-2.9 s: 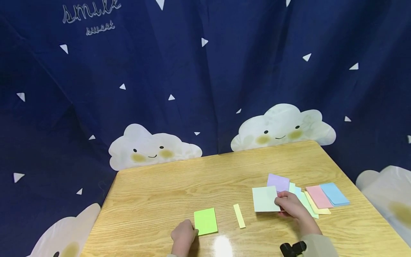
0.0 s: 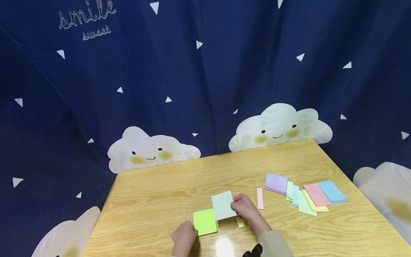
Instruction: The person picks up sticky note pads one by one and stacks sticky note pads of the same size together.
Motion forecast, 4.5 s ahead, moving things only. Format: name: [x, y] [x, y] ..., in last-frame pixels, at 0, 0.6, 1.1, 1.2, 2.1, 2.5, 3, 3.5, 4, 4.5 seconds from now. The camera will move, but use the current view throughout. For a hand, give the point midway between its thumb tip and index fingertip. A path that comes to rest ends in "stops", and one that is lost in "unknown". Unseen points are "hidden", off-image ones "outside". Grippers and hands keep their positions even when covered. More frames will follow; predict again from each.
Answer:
pale green square sticky note pad: [223, 206] [212, 210] [207, 217] [207, 217] [205, 221] stops
right hand: [234, 205] [222, 209] [217, 217] [217, 217] [220, 216] [232, 204] [253, 198] [272, 195] [291, 196] [313, 197]

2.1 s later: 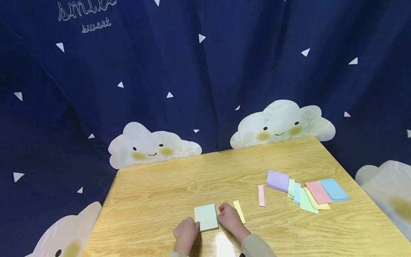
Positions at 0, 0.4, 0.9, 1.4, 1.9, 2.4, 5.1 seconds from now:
yellow rectangular sticky note pad: [313, 201] [313, 201] [313, 201] [313, 201] [313, 201] [313, 201] [305, 206]
right hand: [221, 213] [233, 202] [255, 195] [273, 193] [293, 194] [315, 195] [318, 207]

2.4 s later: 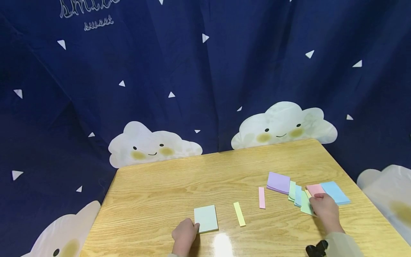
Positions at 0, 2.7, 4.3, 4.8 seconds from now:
pink rectangular sticky note pad: [317, 191] [315, 201] hidden hidden
yellow rectangular sticky note pad: [308, 194] [309, 211] [311, 208] [311, 208]
right hand: [316, 198] [319, 210] unknown

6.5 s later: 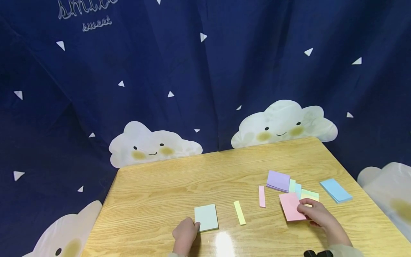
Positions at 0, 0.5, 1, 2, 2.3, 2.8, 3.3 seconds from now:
pink rectangular sticky note pad: [292, 207] [282, 210] [271, 219] [262, 230] stops
right hand: [299, 208] [289, 212] [278, 220] [270, 231] [271, 231] [274, 228] [282, 223]

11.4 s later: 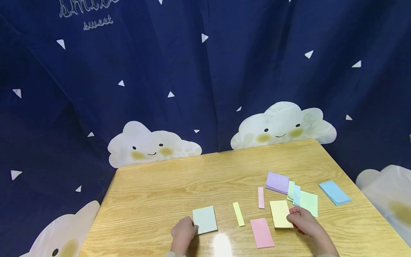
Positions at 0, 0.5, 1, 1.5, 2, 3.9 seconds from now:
yellow rectangular sticky note pad: [281, 214] [276, 216] [269, 220] [263, 228] [262, 232] [261, 233]
right hand: [289, 217] [283, 219] [277, 222] [271, 230] [271, 234] unknown

